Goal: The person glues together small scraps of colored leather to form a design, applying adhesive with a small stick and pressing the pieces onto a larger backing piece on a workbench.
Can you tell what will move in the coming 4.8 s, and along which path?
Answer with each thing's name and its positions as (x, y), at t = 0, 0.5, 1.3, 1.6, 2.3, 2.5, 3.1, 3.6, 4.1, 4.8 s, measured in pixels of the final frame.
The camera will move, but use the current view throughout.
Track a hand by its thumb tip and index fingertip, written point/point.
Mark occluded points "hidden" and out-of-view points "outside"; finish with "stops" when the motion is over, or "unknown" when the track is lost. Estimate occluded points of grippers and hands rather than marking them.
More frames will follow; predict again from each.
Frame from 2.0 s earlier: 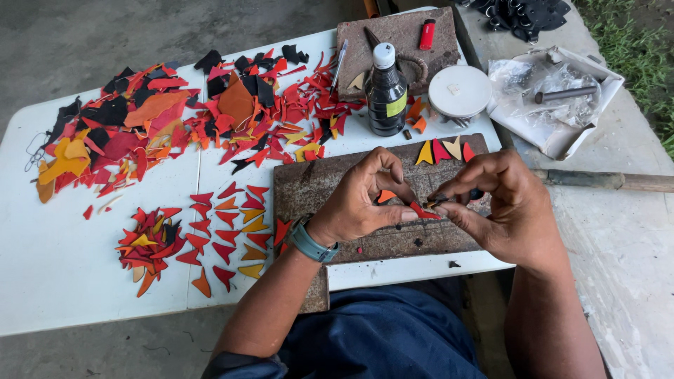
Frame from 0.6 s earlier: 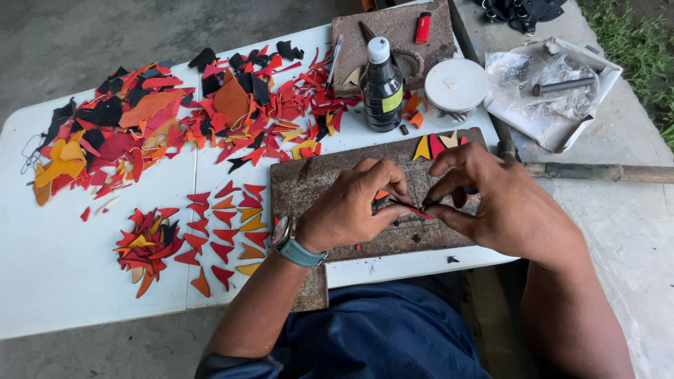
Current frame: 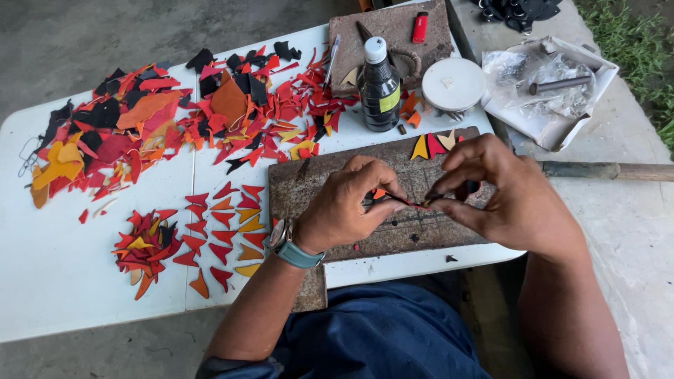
small dark-tipped applicator stick: (431, 200) (428, 201) (425, 197) (425, 195) (427, 187) (450, 184) (412, 200) (416, 177) (422, 176) (423, 167)
red arrowhead-shaped leather piece: (414, 206) (410, 203) (404, 200) (397, 197) (396, 193) (378, 167) (392, 170) (399, 181) (401, 185) (401, 191)
left hand: (401, 208)/(394, 189) (397, 208)/(393, 191) (393, 206)/(388, 189) (386, 202)/(378, 187) (383, 201)/(371, 187) (376, 176)/(356, 163) (384, 177)/(373, 175) (389, 189)/(378, 181) (389, 192)/(378, 180) (391, 201)/(381, 187)
right hand: (439, 207)/(453, 168) (438, 209)/(450, 165) (433, 204)/(443, 165) (435, 198)/(452, 162) (439, 192)/(459, 158) (456, 187)/(497, 161) (414, 210)/(455, 194) (421, 189)/(463, 169) (430, 182)/(473, 164) (429, 177)/(470, 160)

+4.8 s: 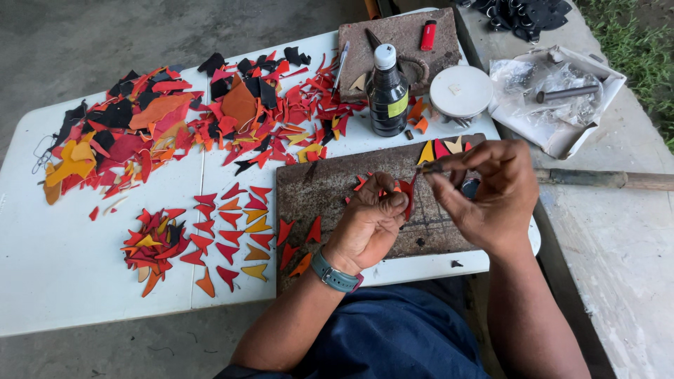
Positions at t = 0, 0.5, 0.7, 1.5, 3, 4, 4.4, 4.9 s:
small dark-tipped applicator stick: (430, 168) (421, 190) (419, 187) (432, 165) (542, 148) (477, 174) (410, 222) (404, 221)
red arrowhead-shaped leather piece: (408, 193) (404, 189) (403, 189) (399, 187) (411, 156) stops
orange arrowhead-shaped leather piece: (391, 193) (391, 193) (391, 193) (391, 193) (391, 193) (374, 199) (341, 199) (317, 197)
left hand: (397, 202)/(388, 188) (397, 197)/(386, 187) (393, 197)/(384, 189) (388, 195)/(378, 182) (409, 141)/(392, 132) (389, 202)/(394, 192) (354, 199)/(359, 192) (334, 194)/(333, 189)
right hand: (436, 178)/(477, 162) (424, 197)/(459, 176) (421, 197)/(456, 175) (444, 172)/(482, 157) (545, 161)/(580, 154) (479, 180)/(490, 172) (419, 228)/(413, 213) (407, 230)/(403, 208)

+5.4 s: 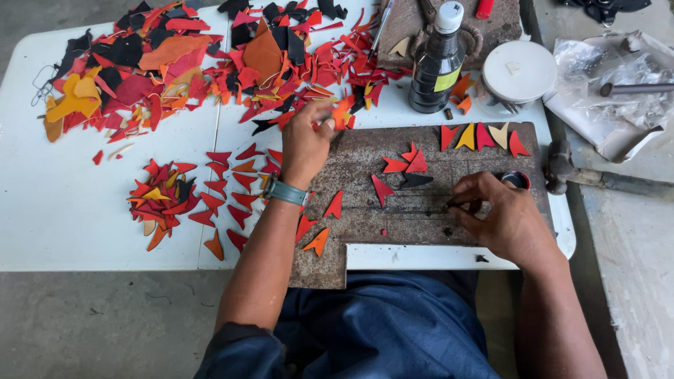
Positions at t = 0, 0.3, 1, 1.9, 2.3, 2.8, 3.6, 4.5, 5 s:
small dark-tipped applicator stick: (451, 204) (453, 209) (464, 174) (465, 180) (463, 184) (471, 178) (448, 197) (447, 223) (481, 211)
dark red arrowhead-shaped leather piece: (381, 189) (377, 187) (418, 182) (442, 193) (446, 209) (443, 208) (429, 174) (427, 169) (442, 201)
left hand: (332, 122)/(331, 102) (371, 185)/(383, 178) (417, 182)/(415, 174) (427, 184)/(418, 166) (432, 199)/(420, 177) (430, 198)/(417, 178) (414, 170)/(397, 158) (417, 172)/(395, 149) (434, 204)/(414, 166)
right hand: (454, 214)/(462, 194) (455, 218)/(458, 197) (472, 184)/(471, 173) (467, 192)/(510, 165) (470, 193)/(517, 167) (474, 188)/(525, 162) (451, 208)/(484, 188) (452, 232)/(478, 198) (483, 213)/(508, 187)

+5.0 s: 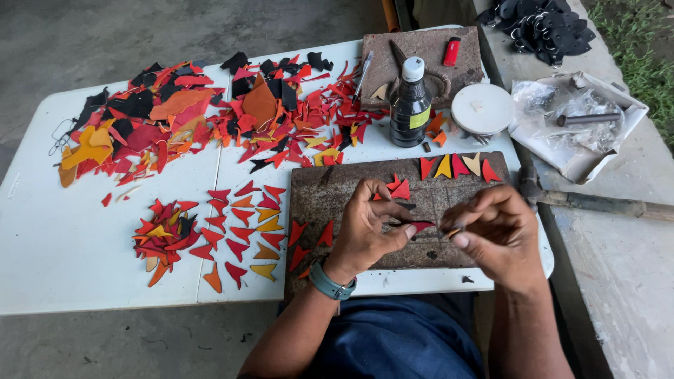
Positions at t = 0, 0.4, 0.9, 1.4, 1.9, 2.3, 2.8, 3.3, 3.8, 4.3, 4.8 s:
small dark-tipped applicator stick: (453, 232) (442, 218) (444, 212) (444, 220) (454, 216) (439, 215) (432, 232) (429, 228) (435, 211) stops
dark red arrowhead-shaped leather piece: (419, 225) (419, 223) (418, 220) (415, 218) (421, 225) (418, 226) (413, 212) (413, 208) (420, 225) stops
left hand: (413, 228)/(391, 194) (410, 225)/(387, 198) (408, 222)/(387, 201) (409, 219)/(387, 198) (415, 227)/(397, 199) (413, 228)/(390, 207) (402, 215)/(390, 196) (402, 213)/(390, 196) (408, 227)/(397, 205) stops
right hand: (455, 234)/(474, 209) (448, 225)/(464, 210) (446, 222)/(469, 202) (448, 231)/(470, 207) (456, 218)/(478, 191) (446, 223)/(473, 198) (439, 240)/(470, 218) (436, 237)/(469, 217) (440, 219)/(474, 200) stops

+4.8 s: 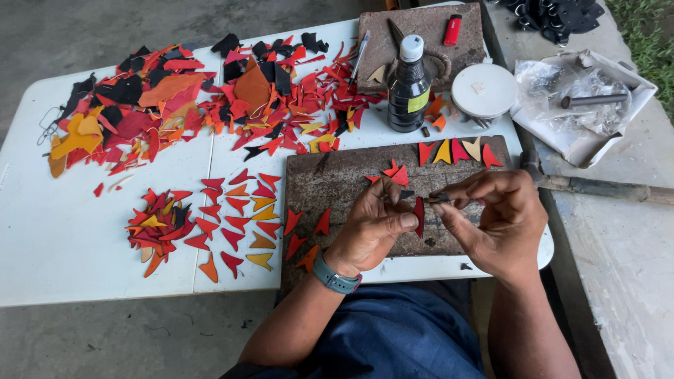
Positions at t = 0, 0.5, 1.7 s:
small dark-tipped applicator stick: (436, 199) (421, 219) (442, 203)
dark red arrowhead-shaped leather piece: (419, 215) (402, 195) (413, 206)
left hand: (407, 218)/(394, 199) (393, 199)/(378, 180) (401, 206)/(391, 188)
right hand: (443, 208)/(478, 191) (424, 229)/(442, 209) (447, 210)/(485, 183)

